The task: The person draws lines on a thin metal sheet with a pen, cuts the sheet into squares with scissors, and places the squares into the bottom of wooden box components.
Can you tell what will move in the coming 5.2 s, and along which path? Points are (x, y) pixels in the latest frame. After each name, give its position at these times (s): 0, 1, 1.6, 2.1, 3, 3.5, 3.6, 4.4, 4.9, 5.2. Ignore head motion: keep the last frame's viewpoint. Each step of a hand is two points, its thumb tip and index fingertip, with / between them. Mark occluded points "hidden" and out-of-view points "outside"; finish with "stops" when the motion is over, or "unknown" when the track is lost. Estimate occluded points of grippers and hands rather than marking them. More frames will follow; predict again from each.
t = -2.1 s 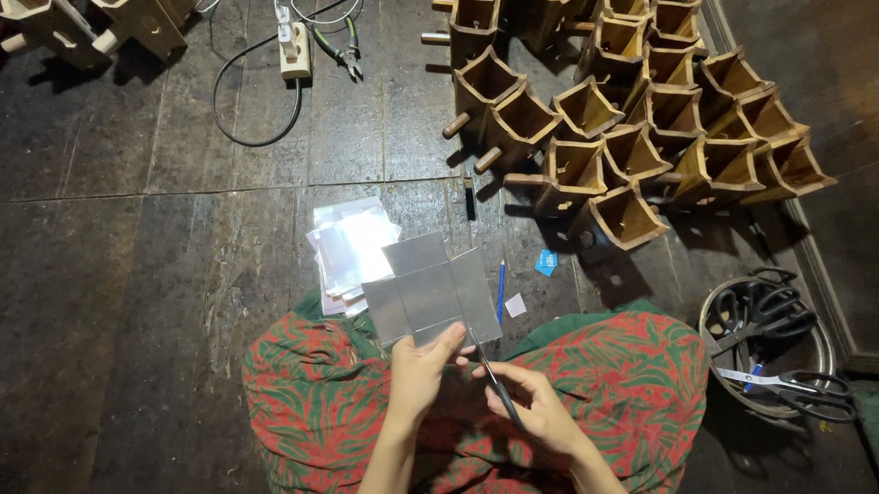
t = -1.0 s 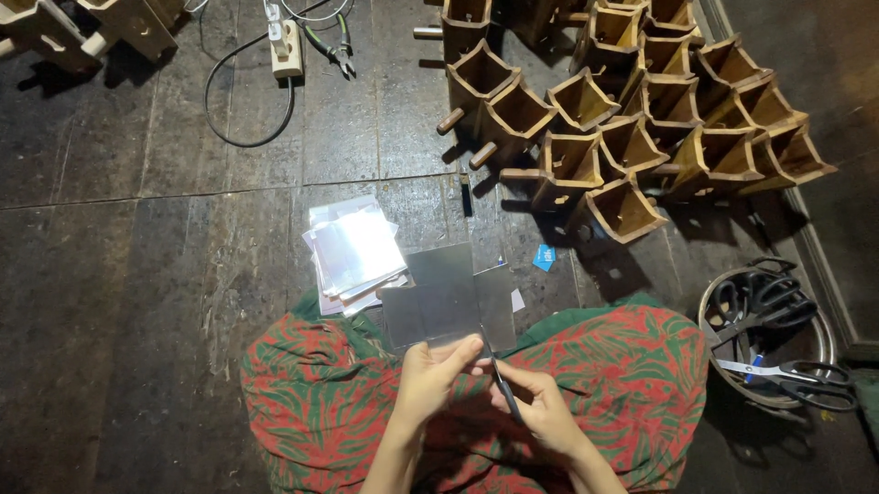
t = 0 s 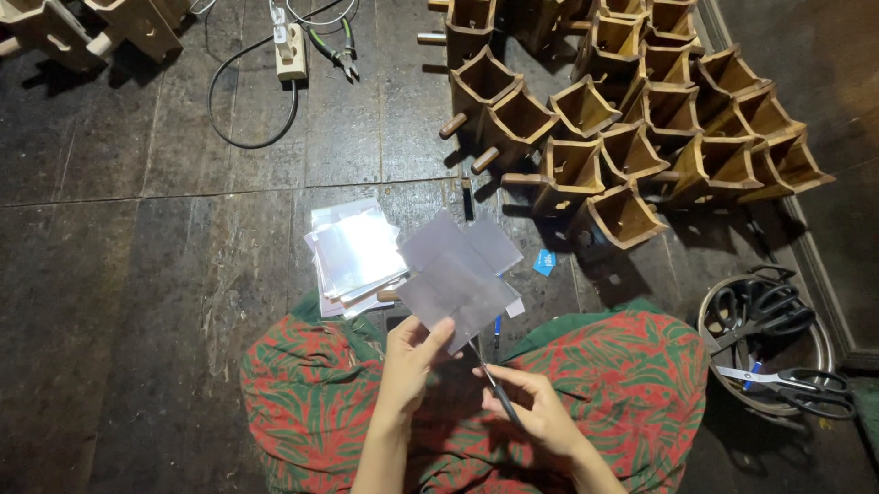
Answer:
notched metal sheet: (457, 279) (469, 282) (476, 285) (456, 270) (413, 268) (400, 268) (402, 269) (411, 282) (403, 277) (403, 277)
small black-handled scissors: (493, 383) (492, 379) (497, 375) (491, 375) (504, 301) (486, 243) (474, 231) (486, 291) stops
wooden box with pegs: (419, 305) (419, 305) (419, 305) (419, 305) (419, 305) (452, 228) (449, 212) (414, 205) stops
small metal offcut: hidden hidden (470, 351) (459, 326) (528, 265) stops
left hand: (449, 322)/(454, 319) (460, 331)/(464, 332) (469, 335)/(472, 339) (451, 310)/(453, 322) (406, 306)/(410, 308) (391, 303)/(394, 307) (393, 304)/(391, 314) (396, 312)/(394, 303) stops
right hand: (486, 404)/(477, 371) (488, 400)/(482, 364) (489, 396)/(479, 362) (491, 398)/(481, 361) (481, 300)/(498, 293) (460, 246)/(475, 234) (457, 232)/(468, 224) (504, 296)/(519, 290) (725, 347)/(735, 355) (707, 349)/(722, 346)

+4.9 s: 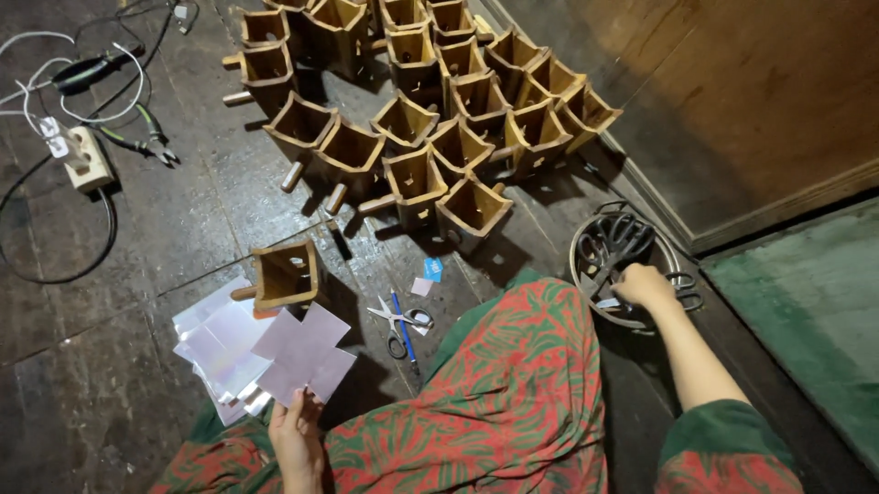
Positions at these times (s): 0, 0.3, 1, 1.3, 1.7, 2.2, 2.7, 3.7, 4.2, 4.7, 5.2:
notched metal sheet: (304, 355) (302, 356) (309, 355) (312, 356) (318, 357) (312, 358) (313, 358) (350, 362) (345, 365) (359, 375) (348, 389)
dark square plate: hidden hidden (615, 263) (610, 279) (605, 294) (617, 277) (610, 262) (573, 288) (589, 290) (570, 288) (337, 399)
left hand: (299, 392)/(299, 386) (302, 391)/(301, 386) (304, 390)/(305, 386) (307, 394)/(308, 388) (311, 395)/(315, 390) (307, 396)/(309, 392) (309, 395)/(312, 392) (334, 399)/(334, 391) (332, 399)/(332, 387) (336, 402)/(336, 386) (341, 408)/(332, 398)
right hand: (611, 289)/(621, 291) (599, 296)/(610, 288) (628, 262)/(633, 264) (620, 316)/(630, 316) (603, 312)/(617, 304) (621, 289)/(633, 296) (615, 270)/(620, 272) (438, 315)/(429, 303) (600, 294)/(614, 280) (591, 293)/(577, 278) (371, 384)/(373, 392)

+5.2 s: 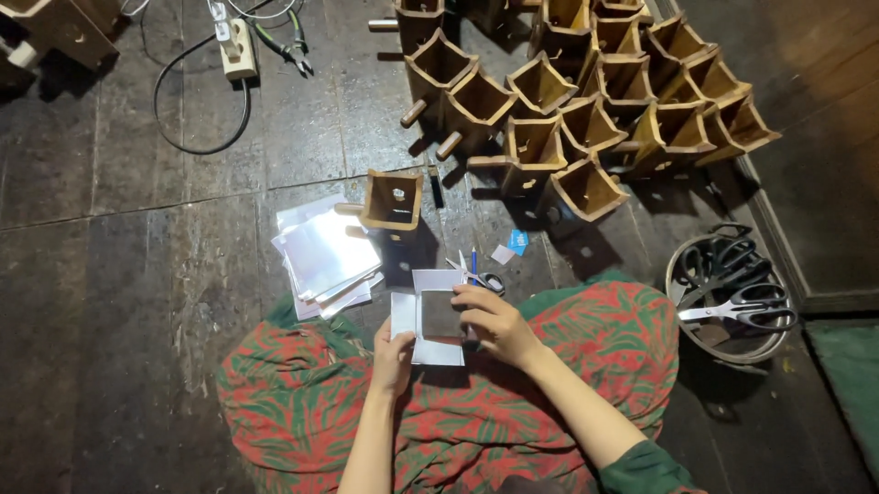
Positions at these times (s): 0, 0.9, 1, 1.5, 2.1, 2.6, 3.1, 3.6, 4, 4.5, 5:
notched metal sheet: (429, 317) (425, 322) (427, 323) (416, 306) (410, 309) (414, 307) (416, 308) stops
dark square plate: (441, 314) (441, 320) (449, 314) (711, 280) hidden hidden hidden hidden hidden hidden hidden
square wooden block: hidden hidden hidden hidden hidden hidden hidden (690, 281) (703, 278) (779, 259) (440, 299)
large scissors with shiny blades: (732, 309) (732, 309) (732, 309) (730, 308) (728, 307) (732, 298) (721, 308) (732, 331) (763, 349) stops
bunch of black scissors: (721, 266) (721, 266) (721, 266) (721, 266) (725, 266) (731, 267) (719, 271) (712, 316) stops
left hand: (418, 332)/(412, 320) (424, 320)/(419, 321) (424, 315)/(421, 324) (397, 314)/(392, 304) (390, 318)/(385, 312) (396, 315)/(390, 304) (397, 315)/(394, 306) (396, 316)/(390, 303) (396, 316)/(390, 305) (407, 319)/(396, 307) (411, 316)/(409, 321)
right hand: (462, 316)/(460, 324) (443, 346)/(447, 293) (450, 344)/(454, 291) (692, 295)/(741, 284) (768, 273)/(771, 268) (751, 251)/(739, 245) (731, 277)/(716, 265) (685, 304)/(677, 277) (688, 292)/(705, 273) (772, 264)/(790, 261) (442, 317)/(428, 304)

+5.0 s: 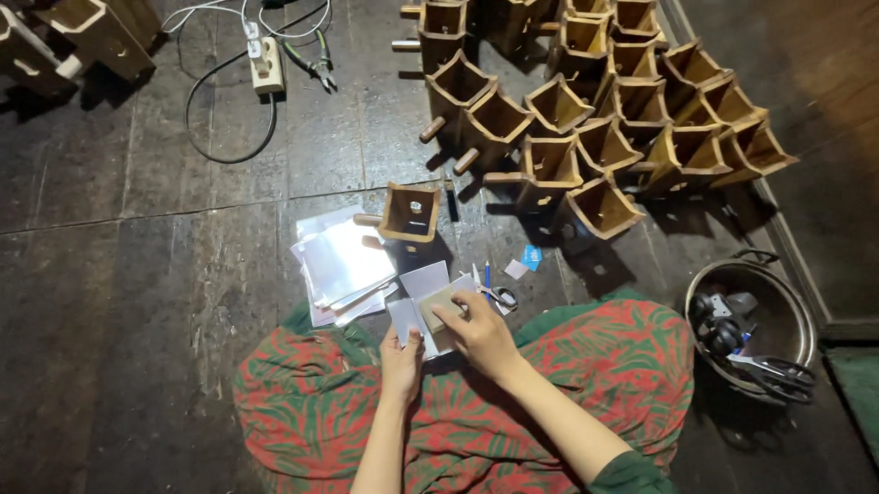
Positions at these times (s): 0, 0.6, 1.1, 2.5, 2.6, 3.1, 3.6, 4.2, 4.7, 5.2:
square wooden block: (448, 303) (431, 314) (437, 316) (440, 311) (439, 309) (435, 317) (441, 311) (440, 308) stops
left hand: (420, 319)/(417, 324) (423, 322)/(395, 312) (445, 334)/(431, 301) (445, 328)/(431, 300) (446, 325)/(431, 296) (418, 297)/(418, 298) (449, 335)/(430, 296) (444, 326)/(432, 295) stops
right hand: (450, 322)/(436, 308) (460, 305)/(459, 292) (462, 301)/(459, 289) (460, 296)/(456, 289) (458, 292)/(453, 285) (454, 289)/(454, 277) (460, 298)/(457, 286) (459, 298)/(455, 285) (457, 294)/(451, 284) (454, 292)/(462, 285)

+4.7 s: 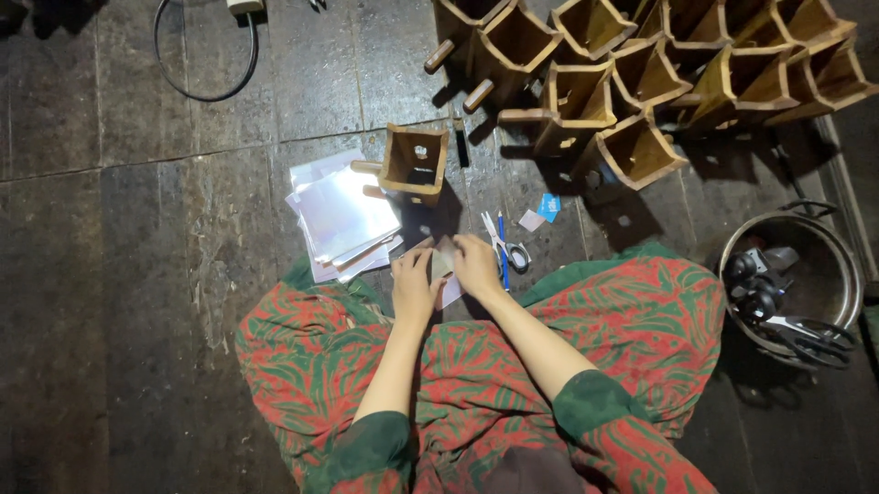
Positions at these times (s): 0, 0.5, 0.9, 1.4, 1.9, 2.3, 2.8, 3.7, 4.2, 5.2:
left hand: (444, 284)/(430, 253) (443, 279)/(426, 248) (415, 254)/(415, 250) (420, 275)/(393, 254) (440, 285)/(423, 252) (444, 282)/(427, 251) (443, 281)/(429, 249) (434, 273)/(416, 248) (452, 283)/(439, 252) (451, 279)/(438, 250)
right hand: (458, 250)/(452, 239) (455, 247)/(464, 239) (470, 256)/(477, 256) (465, 244)/(465, 238) (469, 244)/(461, 235) (469, 245)/(462, 236) (449, 262)/(438, 253) (472, 258)/(470, 238) (474, 256)/(468, 235) (468, 247)/(463, 238)

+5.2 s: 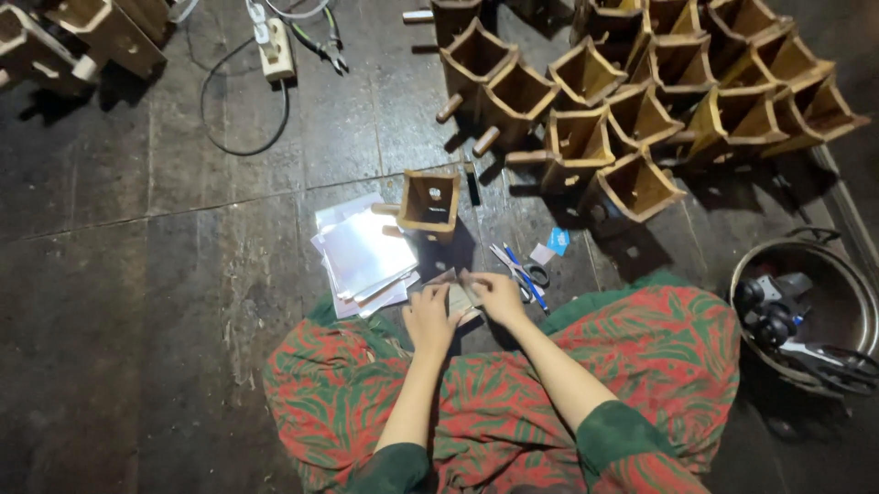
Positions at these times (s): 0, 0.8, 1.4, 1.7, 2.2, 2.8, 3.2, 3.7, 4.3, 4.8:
notched metal sheet: (457, 298) (468, 274) (440, 210) (440, 216) (434, 163) (415, 115) stops
wooden box with pegs: (429, 202) (429, 202) (429, 202) (429, 202) (425, 163) (414, 123) (411, 133) stops
wooden box with pegs: (518, 96) (518, 96) (518, 96) (518, 96) (518, 96) (518, 96) (518, 96) (503, 152) (454, 292) (459, 283)
square wooden block: (457, 298) (469, 311) (477, 320) stops
left hand: (460, 316)/(447, 288) (440, 292)/(441, 277) (410, 204)/(408, 202) (414, 209)/(413, 207) (369, 267)/(368, 259) (377, 265)/(380, 261) (410, 275)/(404, 263) (407, 290)/(357, 277) (403, 280)/(355, 266) (404, 282)/(352, 262)
right hand: (475, 285)/(471, 276) (491, 278)/(498, 276) (462, 202)/(467, 202) (448, 204)/(470, 188) (412, 185)/(442, 139) (381, 108)/(435, 96) (505, 167)/(517, 122) (524, 193)/(518, 180) (489, 313)/(482, 307) (480, 315)/(475, 305)

